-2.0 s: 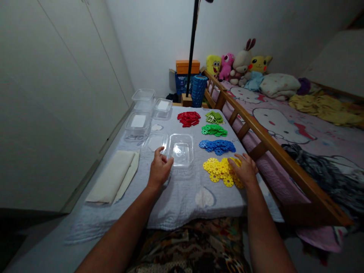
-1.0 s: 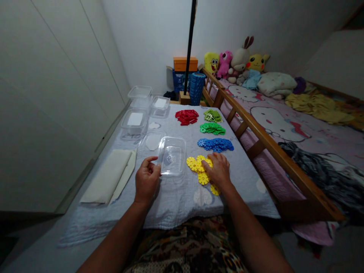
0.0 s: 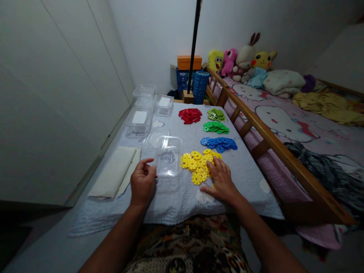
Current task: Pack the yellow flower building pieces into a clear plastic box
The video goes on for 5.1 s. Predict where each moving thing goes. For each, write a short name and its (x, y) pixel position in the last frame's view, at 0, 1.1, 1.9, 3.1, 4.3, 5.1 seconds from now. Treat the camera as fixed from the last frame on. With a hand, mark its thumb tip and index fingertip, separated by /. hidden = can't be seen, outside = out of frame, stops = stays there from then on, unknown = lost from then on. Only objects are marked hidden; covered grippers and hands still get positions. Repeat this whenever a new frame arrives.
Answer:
yellow flower piece: hidden hidden (188, 157) (177, 162) (177, 162) hidden
yellow flower piece: hidden hidden hidden hidden (194, 154) (175, 163)
left hand: (156, 166)/(154, 161) (154, 165)/(152, 161) (157, 164)/(156, 158) (152, 158)/(156, 153) (159, 148)/(162, 147) (164, 150)/(161, 144)
right hand: (201, 187)/(206, 163) (183, 166)/(181, 161) (190, 155)/(187, 156) (202, 150)/(199, 149) (197, 153)/(193, 151) (176, 159)/(174, 162)

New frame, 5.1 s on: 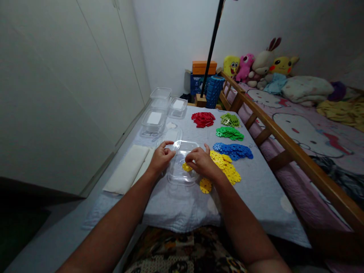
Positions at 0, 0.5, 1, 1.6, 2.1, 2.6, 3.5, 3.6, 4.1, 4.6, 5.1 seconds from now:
yellow flower piece: hidden hidden (213, 154) (205, 151) (187, 167) stops
yellow flower piece: hidden hidden hidden hidden hidden (225, 159) (209, 155) (200, 156) (183, 169) (182, 171) (182, 171)
right hand: (188, 163)/(185, 165) (217, 151)/(214, 151) (217, 156)/(216, 155) (207, 151)/(208, 151) (188, 161)/(185, 162) (227, 160)/(226, 158) (211, 154)/(209, 156) (203, 155)/(200, 156) (186, 163)/(183, 166) (220, 159)/(219, 156) (219, 159)/(215, 158)

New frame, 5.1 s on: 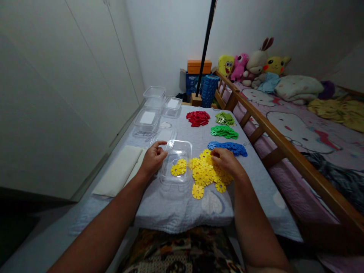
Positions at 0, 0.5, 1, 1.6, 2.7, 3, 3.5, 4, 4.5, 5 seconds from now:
yellow flower piece: (210, 159) (182, 162) (180, 168) (180, 171) hidden hidden hidden hidden hidden hidden
yellow flower piece: hidden hidden hidden (212, 160) (179, 163) (178, 167) (180, 168) (180, 168) hidden hidden
yellow flower piece: hidden hidden hidden hidden hidden hidden (207, 153) (208, 154) (181, 162) (171, 169)
right hand: (213, 158)/(210, 157) (186, 157)/(182, 157) (181, 162)/(177, 164) (216, 159)/(212, 157) (181, 159)/(178, 161) (179, 160)/(177, 164) (210, 150)/(204, 149) (210, 151)/(207, 152) (185, 157)/(180, 158) (191, 157)/(187, 156)

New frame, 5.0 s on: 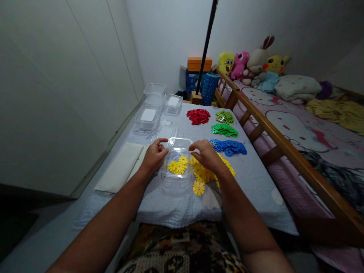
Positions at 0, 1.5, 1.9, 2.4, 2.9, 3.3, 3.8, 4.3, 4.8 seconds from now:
yellow flower piece: hidden (191, 153) (177, 157) stops
yellow flower piece: hidden hidden hidden hidden hidden (203, 162) (186, 158) (183, 160) (183, 160)
right hand: (192, 154)/(188, 153) (194, 153)/(192, 153) (188, 155)/(184, 153) (191, 190)/(194, 169) (193, 169)/(196, 161) (198, 169)/(200, 163) (182, 162)/(181, 156) (184, 155)/(183, 155) (203, 156)/(199, 153)

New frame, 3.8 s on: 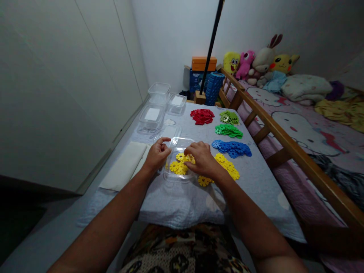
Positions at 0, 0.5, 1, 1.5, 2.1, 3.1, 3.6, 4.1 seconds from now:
yellow flower piece: hidden hidden (204, 153) (203, 144) (186, 156) (186, 159) hidden hidden
yellow flower piece: hidden hidden hidden hidden hidden (204, 150) (185, 154) (186, 158)
right hand: (185, 163)/(184, 157) (187, 156)/(186, 155) (206, 157)/(202, 154) (207, 144)/(202, 145) (186, 157)/(185, 159) (207, 150)/(203, 149) (190, 152)/(187, 152) (191, 154)/(188, 155)

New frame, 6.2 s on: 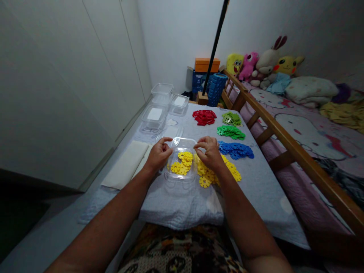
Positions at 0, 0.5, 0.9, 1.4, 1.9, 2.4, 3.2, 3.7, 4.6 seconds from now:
yellow flower piece: hidden (201, 156) (200, 155) (194, 148) (187, 154) (187, 154) hidden hidden hidden
yellow flower piece: hidden hidden hidden hidden hidden (209, 157) (189, 151) stops
right hand: (197, 149)/(193, 150) (200, 158)/(199, 155) (204, 154)/(202, 154) (200, 148)/(199, 149) (192, 152)/(188, 152) (207, 159)/(205, 155) (192, 149)/(190, 150) (194, 150)/(190, 150) (208, 156)/(206, 156)

